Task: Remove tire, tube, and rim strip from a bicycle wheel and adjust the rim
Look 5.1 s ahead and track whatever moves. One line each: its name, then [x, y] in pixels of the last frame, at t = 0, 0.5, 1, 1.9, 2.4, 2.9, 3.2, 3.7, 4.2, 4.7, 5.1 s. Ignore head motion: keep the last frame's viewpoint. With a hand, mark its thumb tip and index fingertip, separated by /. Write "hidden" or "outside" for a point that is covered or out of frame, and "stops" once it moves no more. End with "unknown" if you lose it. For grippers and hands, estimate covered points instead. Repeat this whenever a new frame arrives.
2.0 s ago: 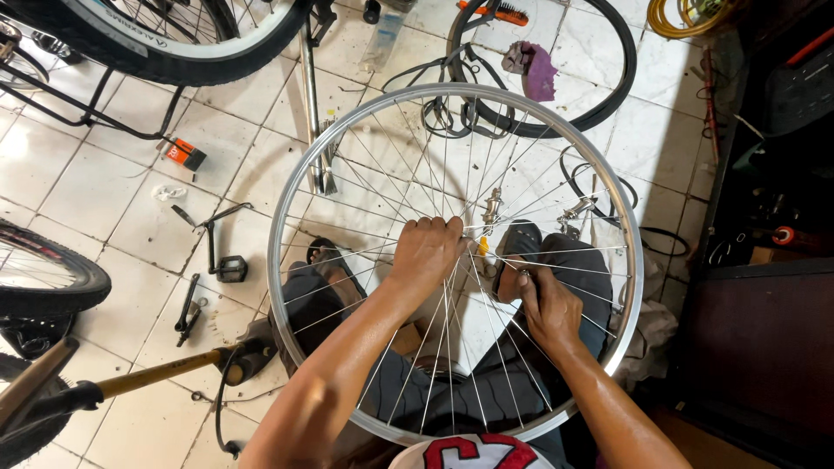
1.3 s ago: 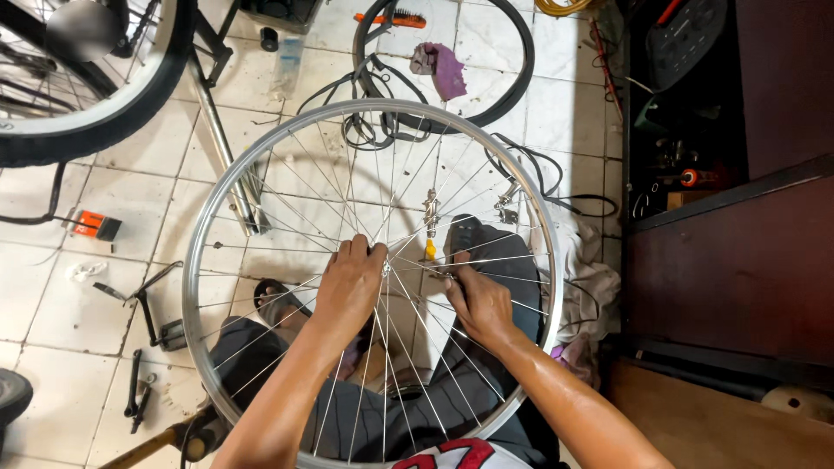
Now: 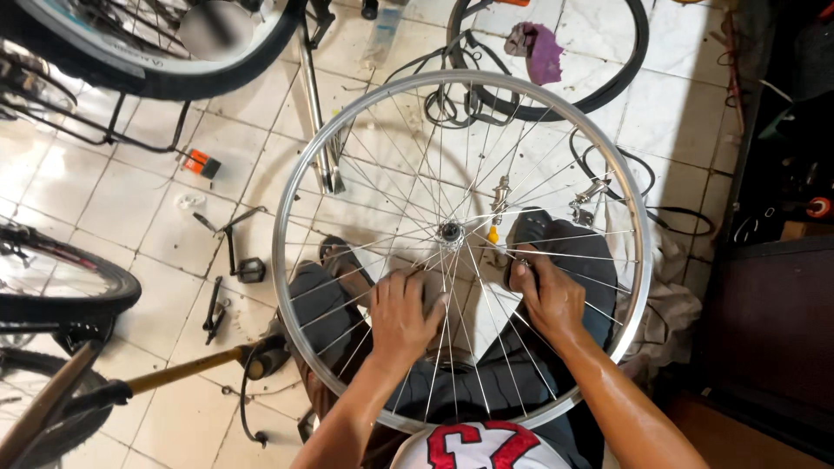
left hand: [446, 296]/[425, 277] [463, 329]/[442, 315] [454, 324]/[443, 308] [453, 319]/[440, 306] [403, 307]/[378, 281] [399, 301]/[376, 298] [398, 300]/[375, 302] [400, 293]/[379, 284] stops
right hand: [522, 267]/[522, 260] [519, 264]/[526, 265] [519, 265]/[524, 267] [519, 270]/[522, 258] [518, 268]/[519, 259] [518, 267]/[523, 266] [521, 266]/[528, 265] [531, 256]/[539, 247] [530, 254]/[538, 245] [522, 262]/[530, 255] [518, 264]/[522, 254]

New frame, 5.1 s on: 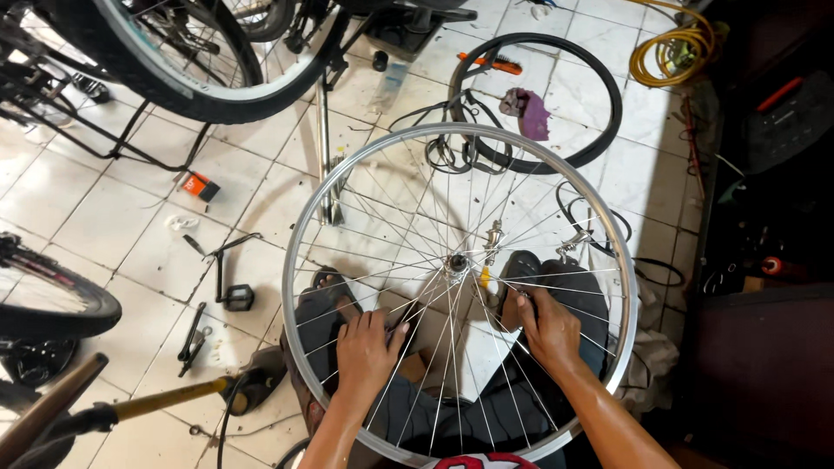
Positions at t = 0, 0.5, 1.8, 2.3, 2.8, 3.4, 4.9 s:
silver spoked bicycle wheel: [457, 280] [460, 277] hidden hidden [471, 257] [470, 261] [465, 265]
bare silver rim without spokes: hidden hidden outside outside outside [472, 239] [464, 274]
left hand: [404, 326]/[386, 318] [404, 323]/[386, 315] outside outside outside [290, 297]/[320, 311] [328, 336]/[296, 321]

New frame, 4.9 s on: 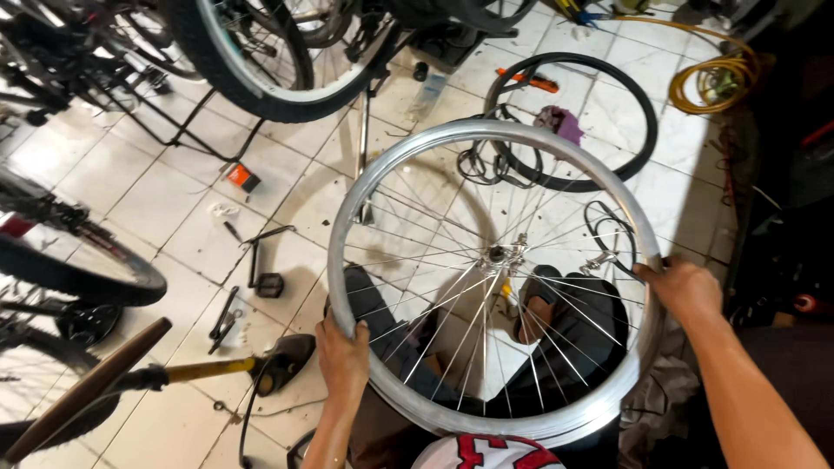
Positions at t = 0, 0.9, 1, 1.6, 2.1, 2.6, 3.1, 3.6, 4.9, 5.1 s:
left hand: [361, 323]/[332, 307] [349, 253]/[336, 252] [350, 250]/[338, 249] [349, 254]/[336, 251] [347, 260]/[331, 255] [346, 264]/[329, 260] [346, 259]/[329, 264] stops
right hand: [637, 265]/[663, 277] [642, 271]/[668, 276] [644, 271]/[671, 276] [648, 264]/[674, 261] [647, 272]/[671, 274] stops

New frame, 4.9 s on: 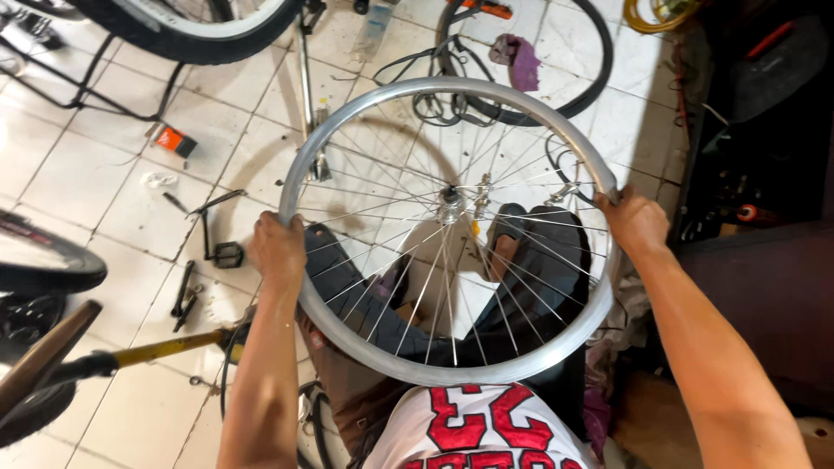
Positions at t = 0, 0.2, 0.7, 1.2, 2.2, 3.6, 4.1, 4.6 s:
silver spoked bicycle wheel: [448, 215] [453, 214] [454, 209] [480, 178] [400, 215] [394, 235] [391, 219] [395, 215]
bare silver rim without spokes: [450, 231] [454, 230] [460, 221] [482, 185] [403, 196] [395, 224] [392, 205] [392, 202]
left hand: [295, 218]/[277, 223] [296, 215]/[279, 225] [298, 212]/[285, 227] [305, 154]/[291, 165] [268, 237]/[245, 230] [278, 247]/[257, 224] [365, 222]/[345, 178] [390, 209]/[361, 178]
right hand: [595, 193]/[623, 200] [598, 193]/[623, 202] [601, 189]/[626, 202] [644, 176]/[661, 200] [518, 230]/[545, 234] [504, 235]/[525, 227] [505, 225]/[527, 222] [530, 222]/[535, 201]

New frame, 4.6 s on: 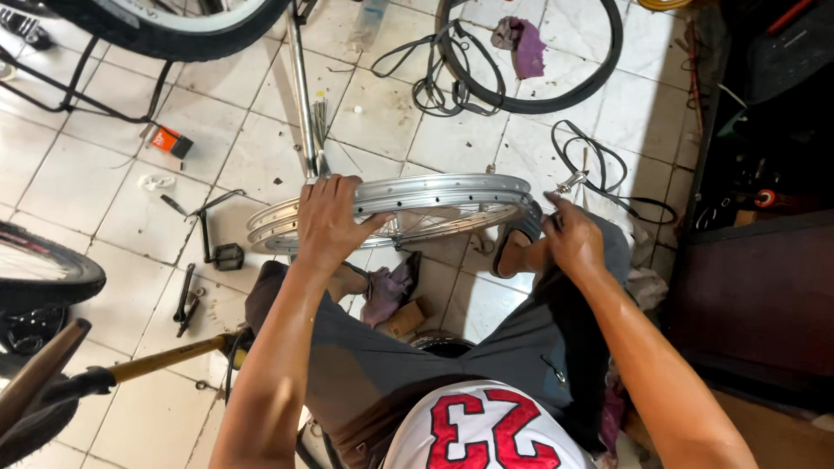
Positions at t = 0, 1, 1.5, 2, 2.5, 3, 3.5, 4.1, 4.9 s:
right hand: [540, 220]/[544, 198] [507, 215]/[532, 175] [469, 246]/[473, 215] [457, 191]/[460, 151] [477, 188]/[481, 153] [445, 210]/[435, 187] [458, 209]/[454, 179] [471, 261]/[470, 253] [470, 277]/[471, 269]

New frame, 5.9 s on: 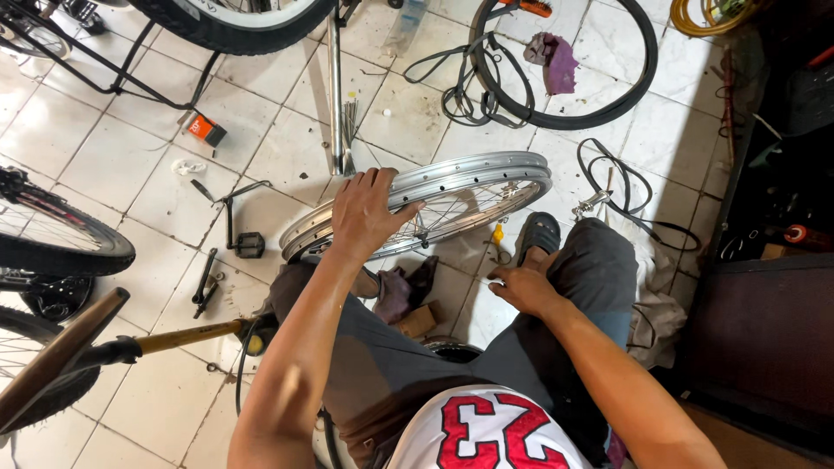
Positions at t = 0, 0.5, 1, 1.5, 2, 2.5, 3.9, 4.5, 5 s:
silver spoked bicycle wheel: [418, 214] [419, 212] [424, 209] [442, 195] [453, 195] [453, 196] [437, 207] stops
bare silver rim without spokes: [414, 199] [415, 198] [420, 194] [442, 181] [452, 186] [452, 187] [447, 207] stops
left hand: [419, 205]/[393, 176] [417, 204]/[394, 177] [433, 193]/[407, 167] [471, 158]/[446, 139] [489, 180]/[465, 163] [493, 179]/[462, 167] [439, 123]/[437, 132] [462, 130]/[434, 135] [455, 125]/[433, 132]
right hand: [489, 283]/[489, 277] [489, 283]/[490, 277] [489, 282]/[490, 277] [486, 284]/[487, 278] [481, 273]/[481, 267] [484, 279]/[475, 275] [454, 230]/[451, 219] [462, 228]/[457, 218] [457, 234]/[450, 224]

